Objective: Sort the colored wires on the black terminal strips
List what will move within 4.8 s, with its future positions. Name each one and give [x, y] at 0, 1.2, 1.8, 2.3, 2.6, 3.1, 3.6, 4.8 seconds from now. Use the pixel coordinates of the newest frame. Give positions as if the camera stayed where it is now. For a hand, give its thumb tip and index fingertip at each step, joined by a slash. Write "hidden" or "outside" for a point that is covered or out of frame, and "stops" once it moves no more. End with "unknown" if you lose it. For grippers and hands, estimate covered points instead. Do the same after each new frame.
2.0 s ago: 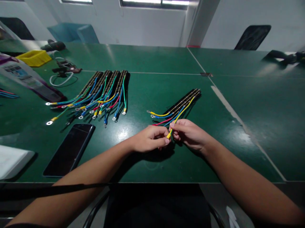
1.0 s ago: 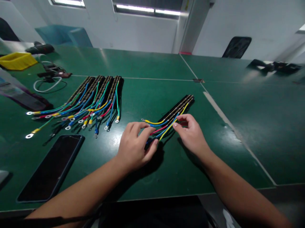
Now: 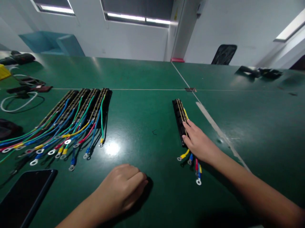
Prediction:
black terminal strip with colored wires: [184, 129] [198, 119] stops
black terminal strip with colored wires: [100, 115] [100, 115] [100, 115] [101, 116] [118, 119] [146, 138] [148, 145] [149, 146]
left hand: [143, 183]/[144, 185] [141, 171]/[140, 174] [141, 174]/[138, 175] [142, 174]/[138, 174] [131, 170]/[129, 171] [122, 155]/[125, 157] [145, 176]/[138, 177] [145, 183]/[136, 185]
right hand: [183, 135]/[182, 122] [182, 117]/[183, 110] [93, 111]/[101, 109] [102, 113]/[100, 108] [119, 117]/[117, 112] [149, 138]/[147, 130] [155, 167]/[159, 171] [150, 178]/[154, 180]

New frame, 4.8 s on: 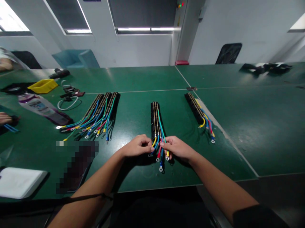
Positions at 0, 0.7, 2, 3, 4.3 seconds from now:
left hand: [154, 149]/[149, 152] [154, 147]/[148, 151] [151, 143]/[147, 145] [150, 143]/[148, 147] [154, 140]/[151, 143]
right hand: [158, 145]/[160, 148] [155, 146]/[155, 149] [152, 139]/[153, 140] [151, 139]/[152, 142] [150, 137]/[152, 141]

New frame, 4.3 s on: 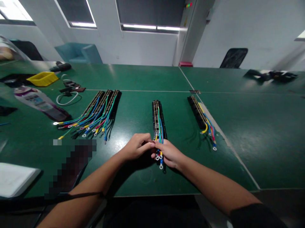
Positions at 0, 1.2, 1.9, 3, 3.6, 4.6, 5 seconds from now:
left hand: [154, 144]/[151, 147] [154, 140]/[149, 146] [155, 140]/[150, 146] [155, 136]/[149, 143] [155, 138]/[149, 144] [154, 138]/[149, 144] [154, 136]/[148, 142]

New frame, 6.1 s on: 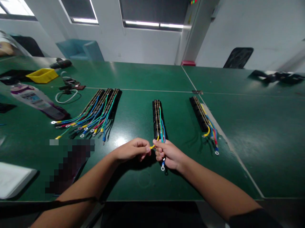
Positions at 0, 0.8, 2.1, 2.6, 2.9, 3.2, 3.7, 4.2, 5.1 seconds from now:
left hand: [152, 149]/[150, 156] [152, 149]/[149, 153] [150, 156]/[153, 148] [152, 148]/[151, 150] [152, 147]/[150, 150] [152, 146]/[150, 150] [152, 145]/[150, 150] [152, 154]/[153, 152] [152, 151]/[148, 151]

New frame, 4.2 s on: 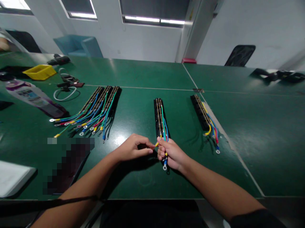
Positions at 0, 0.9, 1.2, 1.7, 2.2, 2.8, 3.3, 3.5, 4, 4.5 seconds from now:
left hand: [152, 152]/[154, 151] [152, 150]/[148, 150] [153, 148]/[148, 151] [153, 147]/[149, 151] [152, 146]/[148, 150] [153, 148]/[148, 150] [153, 147]/[148, 151] [153, 146]/[148, 151] [154, 146]/[152, 158] [152, 147]/[149, 157]

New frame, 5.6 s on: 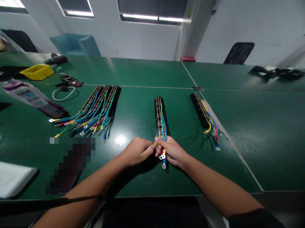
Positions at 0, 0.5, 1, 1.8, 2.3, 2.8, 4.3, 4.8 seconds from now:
left hand: [155, 147]/[150, 155] [155, 147]/[150, 154] [154, 147]/[149, 153] [154, 148]/[149, 153] [154, 148]/[149, 153] [153, 151]/[152, 150] [154, 146]/[150, 149] [154, 147]/[150, 148]

